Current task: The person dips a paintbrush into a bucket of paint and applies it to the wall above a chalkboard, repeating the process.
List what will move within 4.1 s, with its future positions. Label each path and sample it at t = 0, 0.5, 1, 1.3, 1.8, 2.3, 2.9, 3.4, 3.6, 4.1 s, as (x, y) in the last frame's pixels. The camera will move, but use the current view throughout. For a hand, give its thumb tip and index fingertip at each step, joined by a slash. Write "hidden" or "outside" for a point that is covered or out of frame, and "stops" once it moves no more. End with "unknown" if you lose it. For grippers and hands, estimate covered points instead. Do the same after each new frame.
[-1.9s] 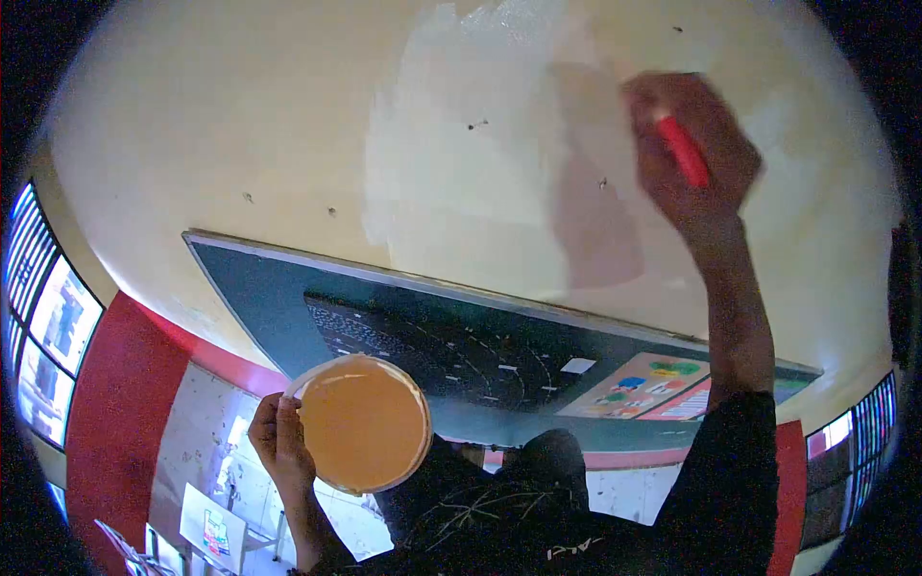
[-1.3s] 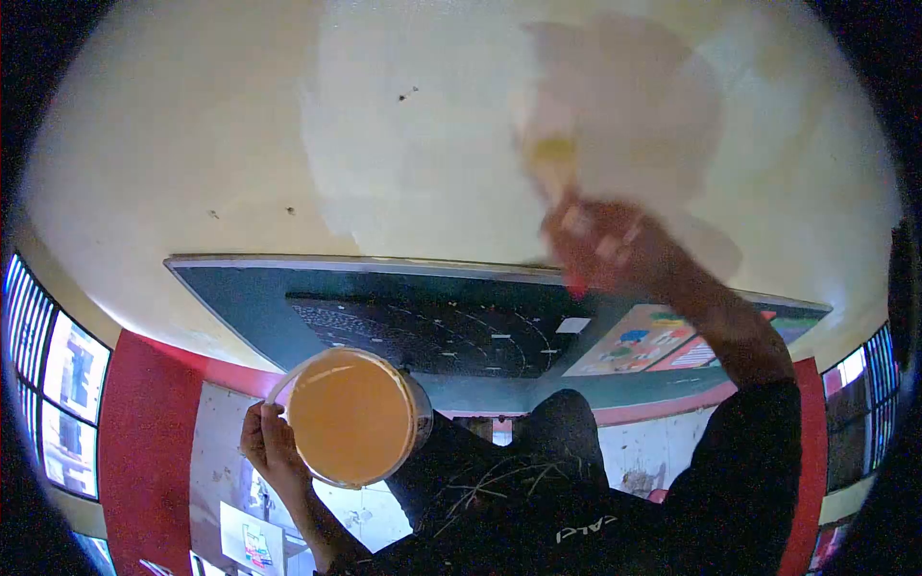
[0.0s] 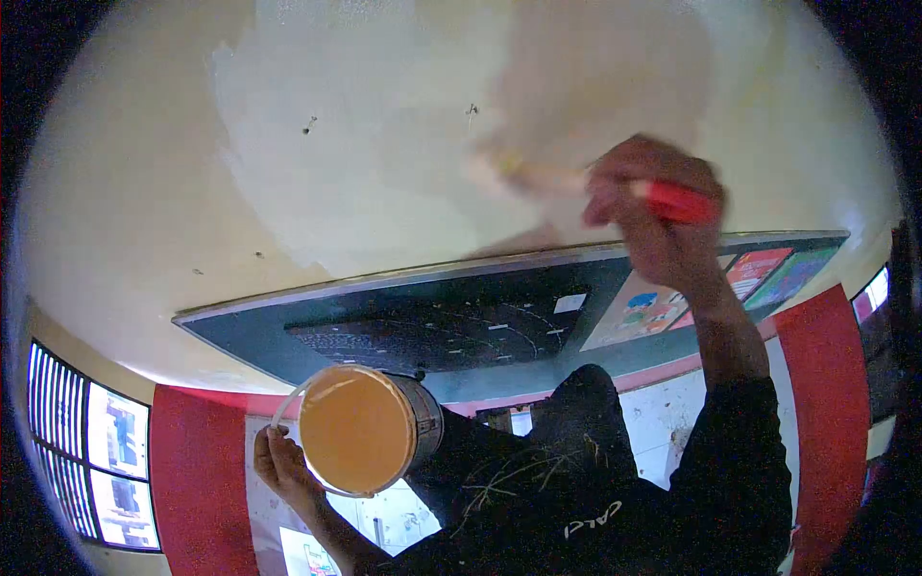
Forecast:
small white paint bucket: (363, 429) (366, 430) (367, 430) (363, 431) (364, 429) (346, 438) (336, 440) (340, 439) (340, 440) (333, 431)
paintbrush with red-tipped handle: (579, 181) (586, 165) (662, 132) (615, 204) (630, 118) (472, 98) hidden hidden hidden (456, 352)
right hand: (603, 179)/(601, 187) (602, 163)/(603, 165) (676, 162)/(680, 151) (624, 233)/(624, 222) (644, 176)/(639, 161) (493, 124)/(487, 111) unknown

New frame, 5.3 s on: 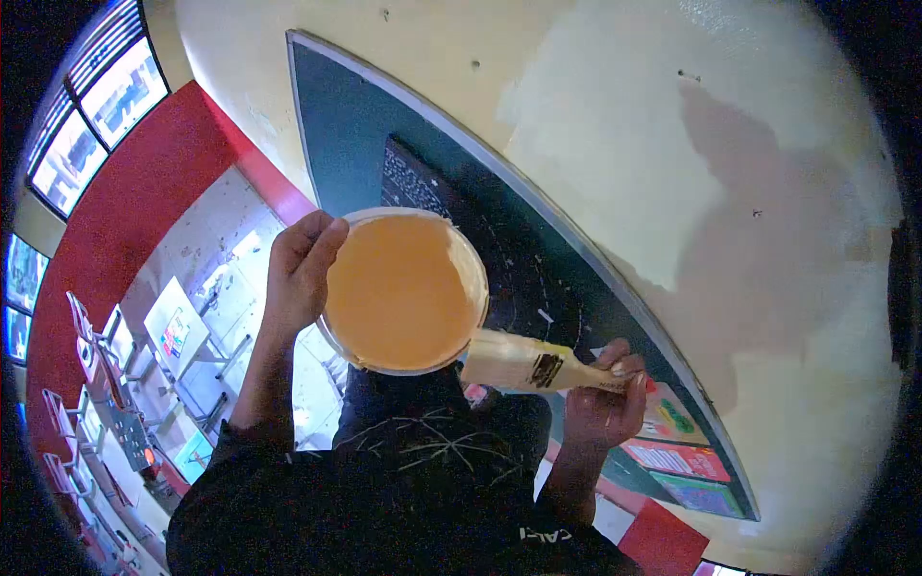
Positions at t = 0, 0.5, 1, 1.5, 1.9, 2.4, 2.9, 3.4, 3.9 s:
small white paint bucket: (403, 291) (392, 291) (380, 302) (380, 290) (387, 287) (400, 288) (407, 289) (410, 297) (408, 298)
paintbrush with red-tipped handle: (555, 370) (452, 306) (398, 275) (465, 280) (510, 303) (546, 324) (626, 317) hidden (866, 263)
left hand: (340, 221)/(345, 247) (355, 220)/(361, 237) (356, 224)/(361, 232) (347, 222)/(354, 231) (351, 219)/(357, 230) (359, 217)/(366, 231) (326, 221)/(337, 234) (328, 218)/(332, 237) (321, 222)/(324, 233)
right hand: (645, 375)/(620, 371) (465, 319)/(466, 301) (396, 280)/(394, 268) (510, 252)/(502, 255) (572, 293)/(560, 291) (606, 326)/(599, 320) (706, 327)/(696, 324) unknown

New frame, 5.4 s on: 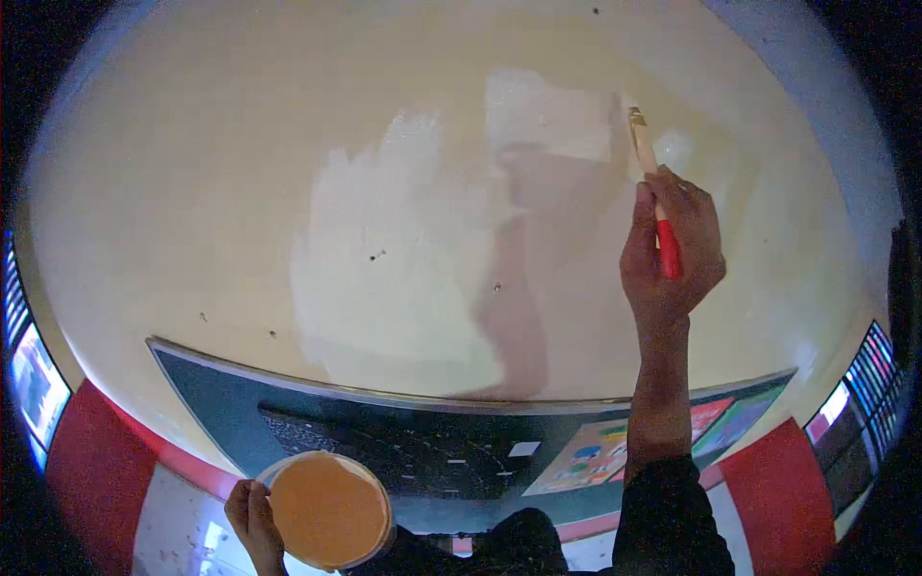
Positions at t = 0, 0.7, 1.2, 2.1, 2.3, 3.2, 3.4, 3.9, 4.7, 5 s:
paintbrush with red-tipped handle: (647, 166) (597, 118) (536, 122) (640, 195) (604, 221) (552, 260) (596, 245) (527, 328) (498, 262) (524, 119)
right hand: (652, 186)/(658, 176) (634, 122)/(632, 118) (554, 123)/(558, 117) (659, 226)/(646, 209) (609, 269)/(591, 255) (570, 280)/(565, 264) (589, 281)/(587, 261) (539, 371)/(520, 357) (512, 302)/(496, 287) (543, 123)/(534, 118)

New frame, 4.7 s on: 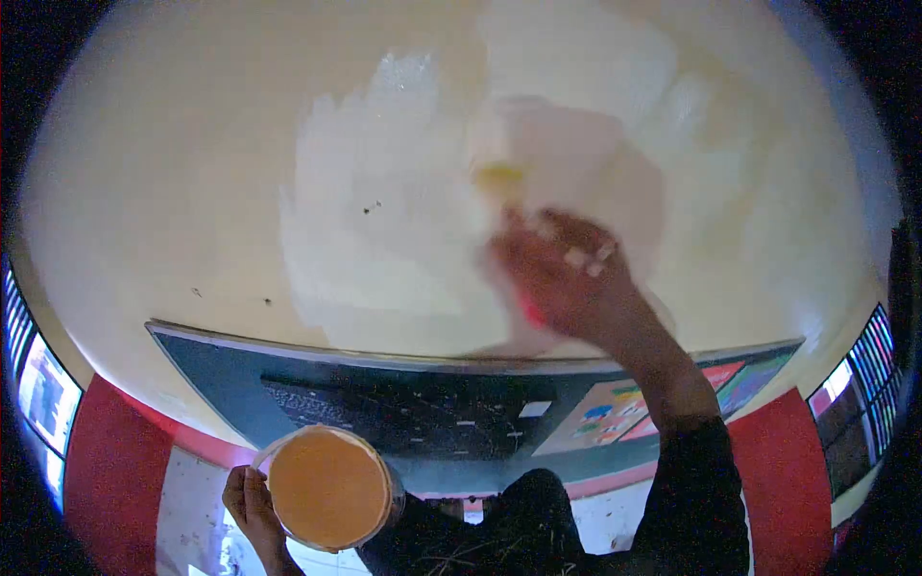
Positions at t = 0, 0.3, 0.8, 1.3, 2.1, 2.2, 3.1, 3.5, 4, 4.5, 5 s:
paintbrush with red-tipped handle: (507, 209) (536, 38) (491, 48) (450, 66) (453, 344) (531, 200) (464, 314) (660, 178) (661, 195) (641, 219) (595, 236)
left hand: (247, 470)/(261, 485) (244, 471)/(260, 485) (242, 470)/(256, 481) (239, 474)/(254, 485) (244, 473)/(257, 484) (241, 474)/(254, 486) (242, 474)/(254, 491) (245, 483)/(232, 468) (243, 484)/(231, 468) (242, 471)/(252, 487) (243, 473)/(256, 488)
right hand: (525, 255)/(506, 237) (560, 44)/(549, 37) (510, 79)/(495, 73) (462, 81)/(439, 73) (477, 350)/(473, 347) (529, 248)/(528, 237) (483, 341)/(478, 334) (661, 220)/(653, 207) (663, 241)/(659, 222) (633, 280)/(629, 262) (590, 306)/(587, 275)

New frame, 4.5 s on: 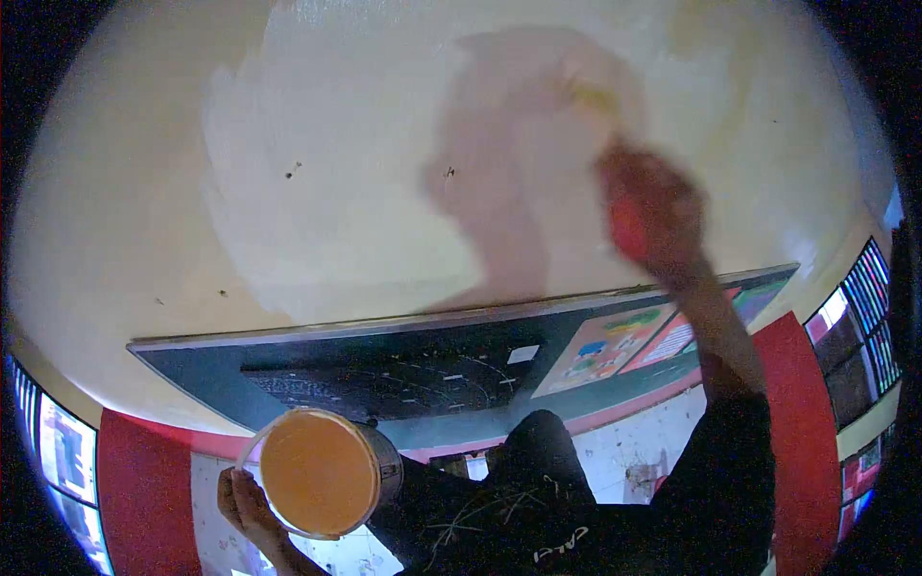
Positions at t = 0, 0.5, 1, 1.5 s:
paintbrush with red-tipped handle: (605, 132) (546, 157) (536, 168) (505, 239)
right hand: (604, 205)/(596, 184) (552, 241)/(544, 204) (535, 247)/(522, 226) (546, 254)/(544, 244)

